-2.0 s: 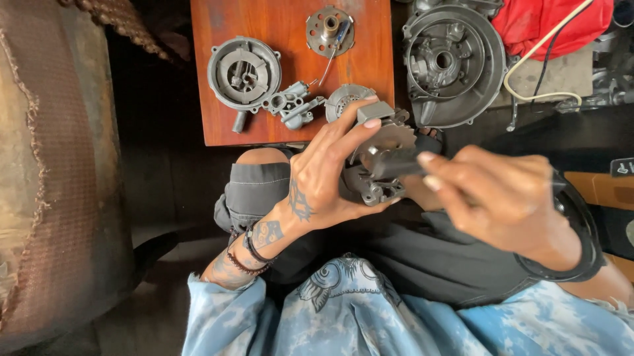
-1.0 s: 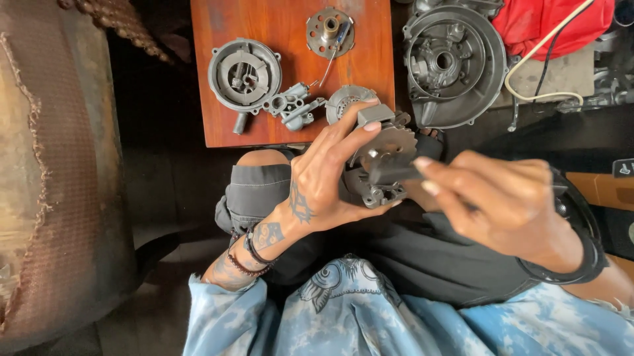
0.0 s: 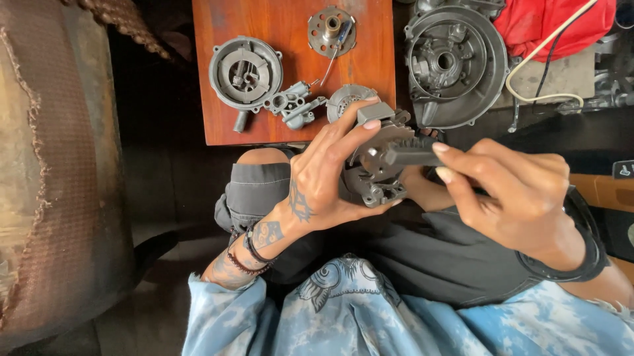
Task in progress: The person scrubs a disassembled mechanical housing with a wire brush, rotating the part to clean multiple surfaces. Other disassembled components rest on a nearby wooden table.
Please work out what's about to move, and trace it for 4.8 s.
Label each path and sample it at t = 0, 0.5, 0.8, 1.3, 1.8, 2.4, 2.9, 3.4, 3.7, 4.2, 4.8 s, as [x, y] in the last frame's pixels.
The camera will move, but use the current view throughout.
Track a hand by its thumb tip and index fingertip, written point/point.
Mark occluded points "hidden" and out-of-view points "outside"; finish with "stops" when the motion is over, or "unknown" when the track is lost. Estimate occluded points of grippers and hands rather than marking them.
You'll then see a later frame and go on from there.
black-handled wire brush: [421, 157] [410, 170] [414, 166] [403, 177] [398, 180] [400, 179] [403, 177] [417, 163] [427, 154] [415, 163] [419, 161]
right hand: [436, 168]/[431, 158] [438, 168]/[433, 163] [439, 168]/[435, 162] [432, 172]/[426, 168] [428, 176]/[421, 172] [430, 177]/[420, 169] [430, 176]/[425, 167] [432, 175]/[425, 168] [440, 165]/[436, 159] [444, 164]/[436, 158] [446, 164]/[440, 154]

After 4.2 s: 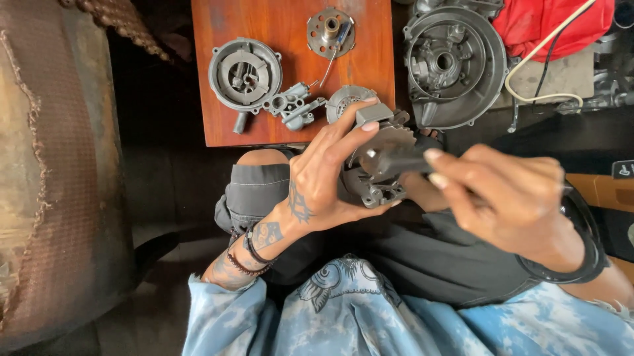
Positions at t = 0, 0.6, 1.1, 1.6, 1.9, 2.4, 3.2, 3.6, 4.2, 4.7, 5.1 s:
black-handled wire brush: [414, 163] [418, 161] [400, 179] [423, 154] [423, 152] [425, 156] [402, 178] [435, 150] [414, 158] [394, 181] [417, 150]
right hand: [443, 163]/[435, 157] [445, 163]/[439, 154] [435, 171]/[429, 168] [437, 165]/[435, 158] [439, 162]/[436, 154] [441, 164]/[435, 155] [431, 173]/[422, 166] [459, 155]/[458, 144] [440, 165]/[435, 155] [422, 182]/[414, 164] [449, 158]/[425, 148]

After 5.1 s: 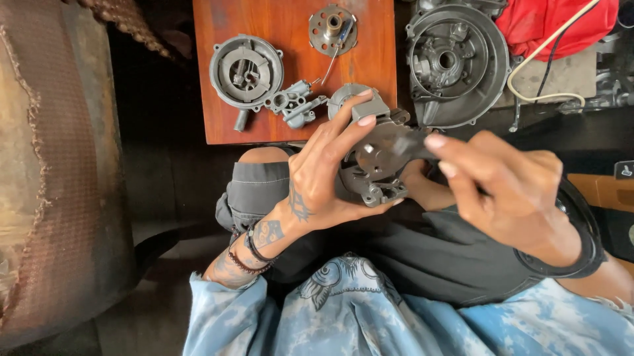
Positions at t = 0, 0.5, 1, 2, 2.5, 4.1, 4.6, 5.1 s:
gray metal housing with gear: [375, 152] [378, 149] [379, 149] [379, 149] [378, 154] [413, 129] [404, 164] [389, 172]
black-handled wire brush: [420, 149] [429, 178] [430, 179] [435, 177] [420, 143] hidden [536, 151] [479, 128]
left hand: [406, 186]/[369, 120] [405, 181]/[369, 118] [404, 183]/[368, 119] [405, 184]/[369, 120] [406, 190]/[370, 123] [379, 95]/[408, 53] [385, 122]/[408, 104] [368, 129]/[386, 122]
right hand: [452, 157]/[428, 147] [455, 166]/[398, 167] [446, 171]/[400, 167] [460, 167]/[403, 166] [474, 143]/[436, 140] unknown

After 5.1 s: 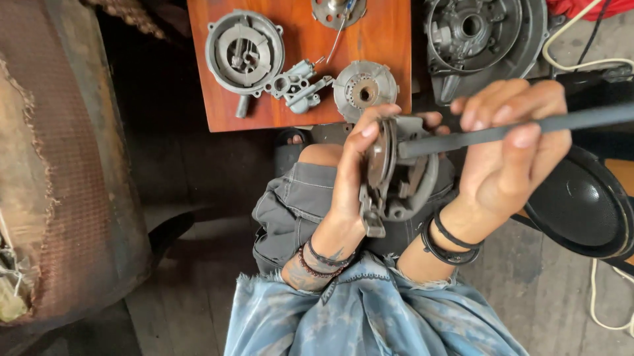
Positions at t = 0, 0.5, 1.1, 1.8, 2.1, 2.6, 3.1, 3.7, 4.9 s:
gray metal housing with gear: [398, 172] [390, 172] [394, 173] [374, 203] [387, 181] [373, 170] [375, 178] [416, 171] [391, 163]
black-handled wire brush: [505, 133] [490, 157] [496, 128] [500, 177] [506, 159] [487, 179] [501, 178] [517, 193] [504, 183]
left hand: [375, 125]/[396, 115] [368, 127]/[400, 113] [359, 123]/[396, 108] [329, 159]/[383, 144] [344, 129]/[388, 122] [333, 132]/[359, 116] [335, 133]/[369, 90] [369, 127]/[431, 85] [362, 128]/[384, 105]
right hand: [519, 125]/[498, 119] [507, 146]/[485, 143] [523, 119]/[499, 120] [531, 165]/[494, 164] [538, 146]/[502, 156] [480, 171]/[455, 184] [519, 167]/[486, 176] [539, 182]/[496, 182] [505, 174]/[473, 180]

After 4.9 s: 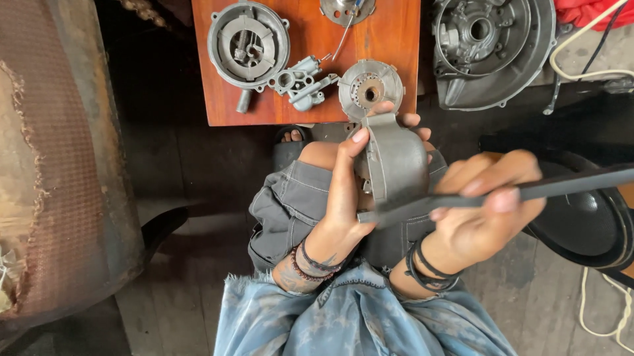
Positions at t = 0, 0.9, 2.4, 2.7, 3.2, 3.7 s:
black-handled wire brush: [510, 194] [519, 192] [519, 186] [522, 192] [518, 188] [517, 178]
right hand: [513, 185]/[478, 189] [510, 186]/[477, 184] [537, 174]/[505, 180] [526, 183]/[494, 187] [529, 175]/[499, 183] [537, 165]/[502, 174]

